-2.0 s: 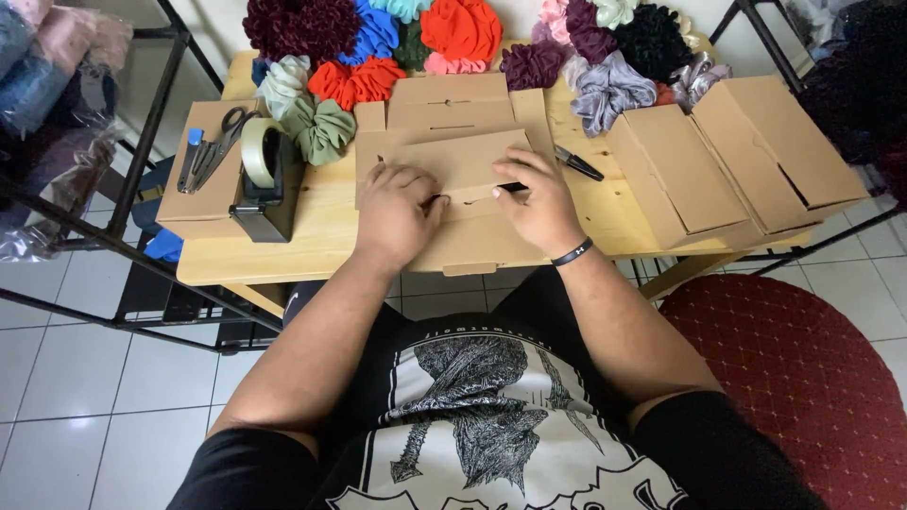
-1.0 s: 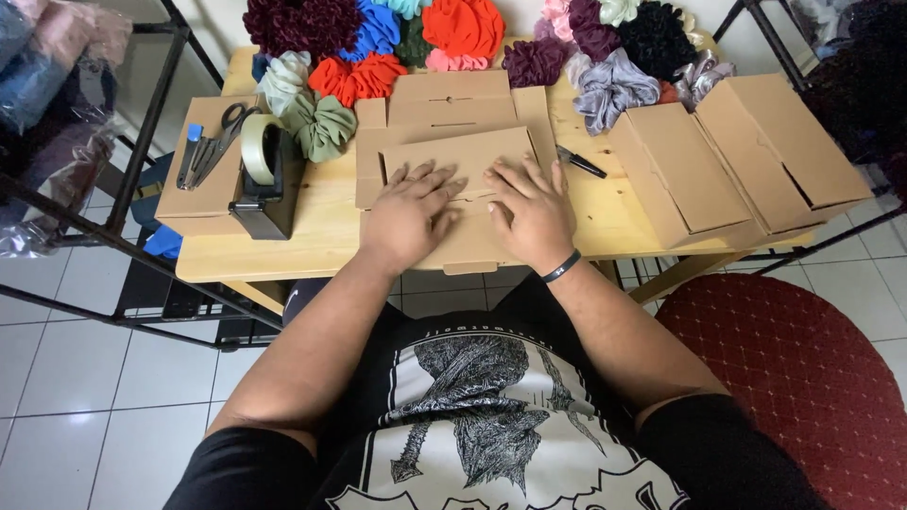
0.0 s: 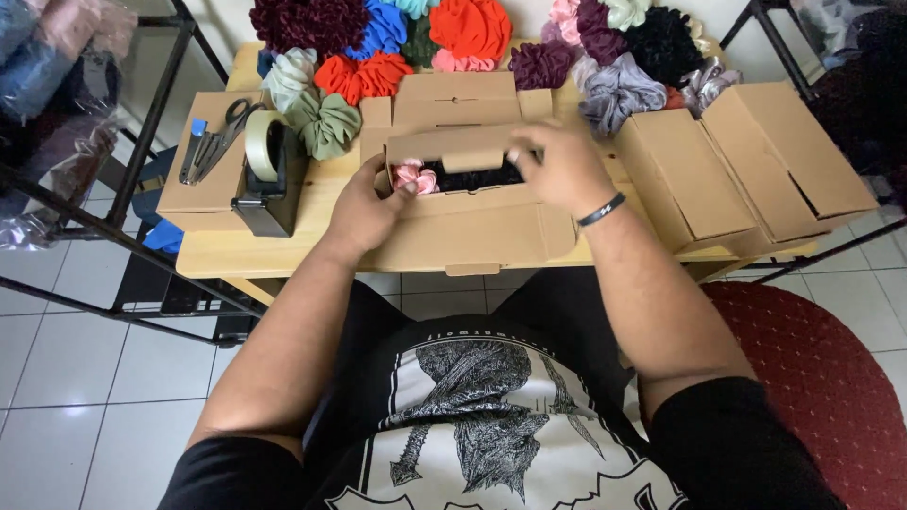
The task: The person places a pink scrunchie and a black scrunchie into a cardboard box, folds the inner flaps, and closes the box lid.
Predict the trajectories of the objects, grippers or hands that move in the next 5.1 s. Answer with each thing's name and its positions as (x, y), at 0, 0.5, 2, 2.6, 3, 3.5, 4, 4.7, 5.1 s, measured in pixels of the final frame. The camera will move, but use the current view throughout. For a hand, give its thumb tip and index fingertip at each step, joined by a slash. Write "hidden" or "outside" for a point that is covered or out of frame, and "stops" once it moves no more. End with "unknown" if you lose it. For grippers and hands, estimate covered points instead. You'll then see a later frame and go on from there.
cardboard box with hinged lid: (465, 170) (472, 152) (482, 162) (483, 158) (478, 158) (476, 167) (472, 154) (474, 160) (471, 164)
pink satin scrunchie: (414, 178) (413, 148) (424, 138) (422, 156) (419, 157) (406, 154) (426, 141) (410, 127) (410, 127)
black fluffy scrunchie: (479, 176) (479, 176) (494, 142) (500, 153) (504, 151) (494, 143) (479, 157) stops
left hand: (418, 188)/(388, 156) (430, 172)/(401, 141) (480, 182)/(458, 144) (499, 179)/(470, 164) (496, 178)/(507, 129) (483, 184)/(470, 131) (437, 182)/(439, 142) (415, 140)/(402, 104) (417, 164)/(392, 117)
right hand: (515, 150)/(509, 130) (550, 103)/(540, 106) (542, 108)/(542, 102) (541, 104)/(538, 102) (542, 104)/(538, 103) (546, 106)/(537, 109) (534, 88)/(547, 83) (537, 128)/(547, 107) (525, 135)/(540, 112)

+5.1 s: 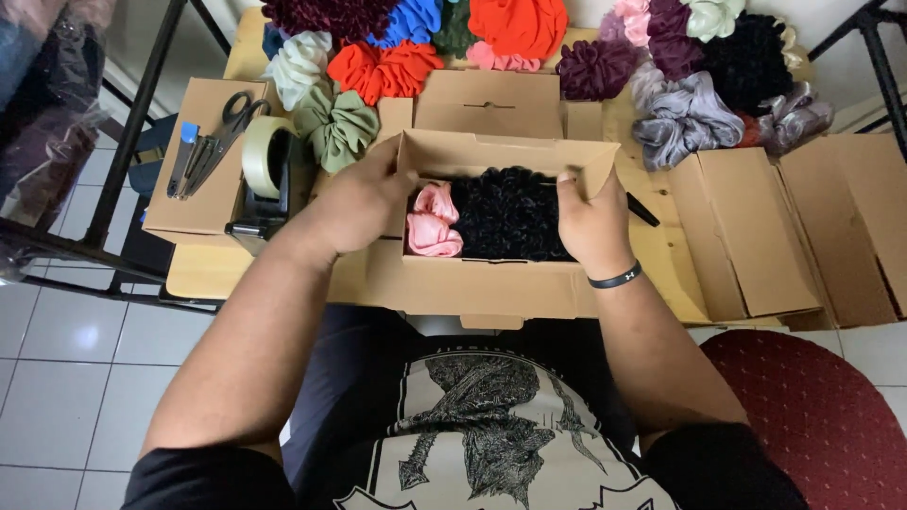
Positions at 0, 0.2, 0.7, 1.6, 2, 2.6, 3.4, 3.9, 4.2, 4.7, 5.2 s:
cardboard box with hinged lid: (500, 205) (498, 205) (501, 203) (494, 202) (496, 211) (495, 203) (495, 208) (491, 216) (488, 215) (485, 220) (484, 222)
left hand: (438, 213)/(413, 146) (434, 231)/(410, 161) (432, 223)/(417, 183) (385, 190)/(398, 171) (378, 184)/(416, 156) (382, 176)/(410, 164) (393, 179)/(406, 158) (393, 200)/(403, 178) (434, 220)/(445, 204) (469, 256)/(474, 237) (469, 255)/(471, 253)
right hand: (566, 173)/(587, 143) (562, 175)/(584, 145) (561, 174)/(580, 149) (563, 170)/(582, 147) (608, 184)/(605, 137) (628, 171)/(586, 135) (604, 177)/(586, 134) (584, 211)/(559, 191) (582, 223)/(549, 217) (522, 240)/(538, 221) (521, 245)/(521, 235)

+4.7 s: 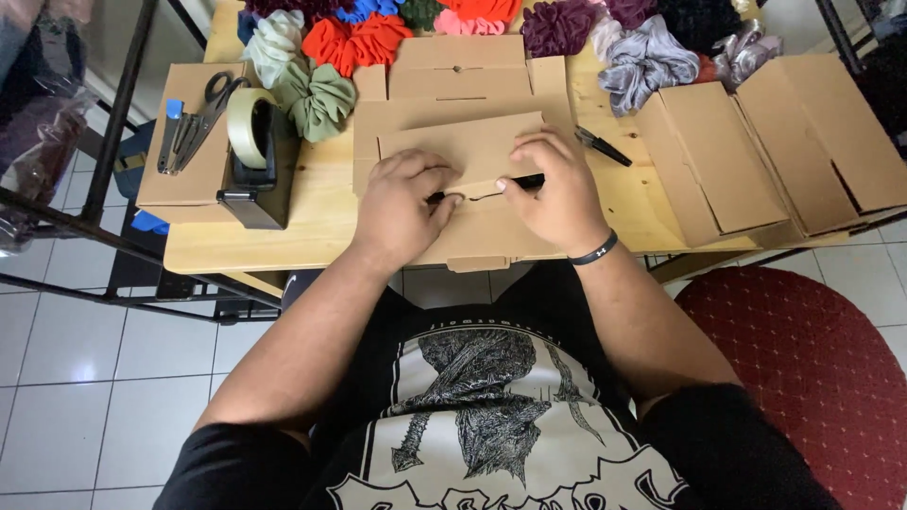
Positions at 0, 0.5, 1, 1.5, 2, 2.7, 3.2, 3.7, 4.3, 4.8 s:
cardboard box with hinged lid: (465, 162) (464, 162) (465, 160) (467, 160) (469, 159) (470, 167) (485, 214) (544, 237) (740, 147) (755, 155)
left hand: (454, 198)/(456, 178) (453, 197)/(455, 193) (445, 211)/(458, 181) (464, 220)/(473, 188) (446, 205)/(423, 169) (432, 205)/(400, 147) (389, 185)/(400, 157) (450, 191)/(465, 170) (365, 169)/(375, 144) (334, 200)/(333, 175)
right hand: (502, 178)/(515, 156) (502, 184)/(501, 173) (512, 206)/(495, 171) (524, 203)/(503, 177) (520, 205)/(505, 181) (527, 204)/(523, 189) (546, 289)/(551, 272) (600, 314)/(605, 297) (758, 243)/(763, 230) (729, 231)/(734, 207)

